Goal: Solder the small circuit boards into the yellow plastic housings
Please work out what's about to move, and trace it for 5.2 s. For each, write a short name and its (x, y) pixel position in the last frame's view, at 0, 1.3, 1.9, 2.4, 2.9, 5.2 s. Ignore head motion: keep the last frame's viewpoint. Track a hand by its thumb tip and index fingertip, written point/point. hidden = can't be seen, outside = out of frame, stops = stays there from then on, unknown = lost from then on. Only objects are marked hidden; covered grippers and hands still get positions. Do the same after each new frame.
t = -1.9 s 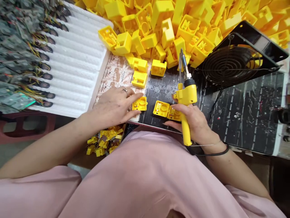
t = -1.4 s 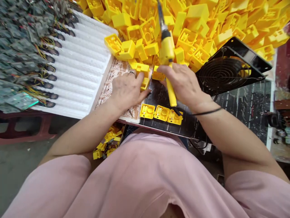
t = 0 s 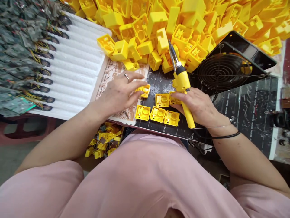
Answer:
yellow soldering gun: (182, 82) hidden hidden (235, 113) (219, 113) (182, 109)
yellow plastic housing: (175, 99) (182, 104) stops
yellow plastic housing: (144, 91) (154, 97) stops
left hand: (143, 91)/(146, 85) (22, 79)/(11, 81) (119, 96)/(120, 105) (133, 89)/(125, 88) (130, 92)/(130, 95) (145, 94)/(143, 99)

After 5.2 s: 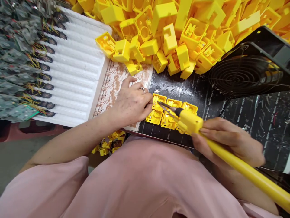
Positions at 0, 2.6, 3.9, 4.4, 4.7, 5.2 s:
yellow soldering gun: (190, 122) (204, 123) (215, 134) (200, 135) (191, 135) (178, 136)
small green circuit board with wires: hidden hidden (120, 108) (137, 119) (137, 117) hidden
left hand: (149, 100)/(146, 103) (9, 66)/(29, 65) (134, 85)/(140, 84) (146, 113)/(145, 115) (146, 111)/(146, 113) (147, 110)/(147, 111)
right hand: (189, 130)/(197, 134) (199, 130)/(218, 124) (214, 141)/(240, 137) unknown

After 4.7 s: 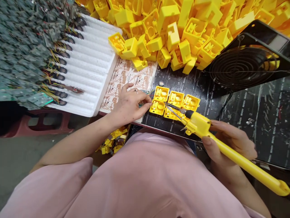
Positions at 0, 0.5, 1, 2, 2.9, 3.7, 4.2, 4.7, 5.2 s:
yellow soldering gun: (193, 120) (180, 122) (195, 124) (185, 128) (191, 123) (200, 113) (206, 106) (247, 105) (220, 113)
small green circuit board with wires: (141, 105) hidden hidden hidden hidden (138, 112) (138, 112) hidden hidden
small brown-backed circuit board with wires: (76, 90) (76, 90) (76, 90) (76, 90) (76, 90) (79, 77) (81, 63) (200, 109) (193, 114)
left hand: (150, 102)/(149, 105) (151, 101)/(150, 103) (151, 100)/(150, 103) (148, 107)/(147, 110) (150, 107)/(147, 109) (98, 93)/(107, 94) (86, 65)/(91, 65) (180, 98)/(187, 97) (197, 98)/(190, 101)

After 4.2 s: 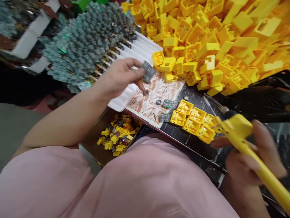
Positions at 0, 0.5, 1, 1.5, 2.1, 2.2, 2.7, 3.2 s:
yellow soldering gun: (237, 128) (277, 137) (248, 138) (286, 156) (225, 135) (223, 134) (235, 137) (239, 136)
small brown-backed circuit board with wires: (147, 71) (240, 131) (234, 133) hidden hidden hidden hidden hidden
left hand: (151, 74)/(145, 72) (216, 116)/(214, 116) (231, 120)/(218, 120) (191, 105)/(188, 107) (192, 107)/(188, 108) stops
right hand: (230, 146)/(240, 123) (225, 137)/(232, 139) (213, 139)/(216, 139) (273, 171)/outside (219, 141)/(231, 148) (218, 142)/(230, 149) (233, 144)/(237, 149) (233, 142)/(239, 147)

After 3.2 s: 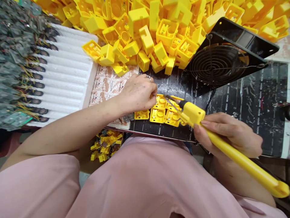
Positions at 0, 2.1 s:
yellow soldering gun: (193, 114) (185, 120)
right hand: (188, 122)/(194, 126) (186, 129)/(193, 133)

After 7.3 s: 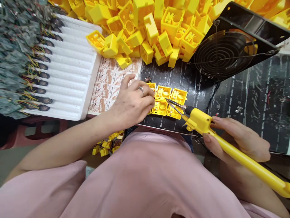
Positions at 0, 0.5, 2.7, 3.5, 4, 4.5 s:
yellow soldering gun: (199, 121) (185, 123) (209, 91) (199, 88) (192, 87) (195, 89)
small green circuit board with wires: hidden hidden hidden hidden (94, 90) (160, 108)
left hand: (153, 102)/(150, 106) (154, 98)/(150, 104) (158, 99)/(164, 84) outside (95, 91)/(90, 91) (164, 114)/(168, 102)
right hand: (201, 131)/(217, 116) (188, 134)/(194, 136) (186, 116)/(191, 108) unknown

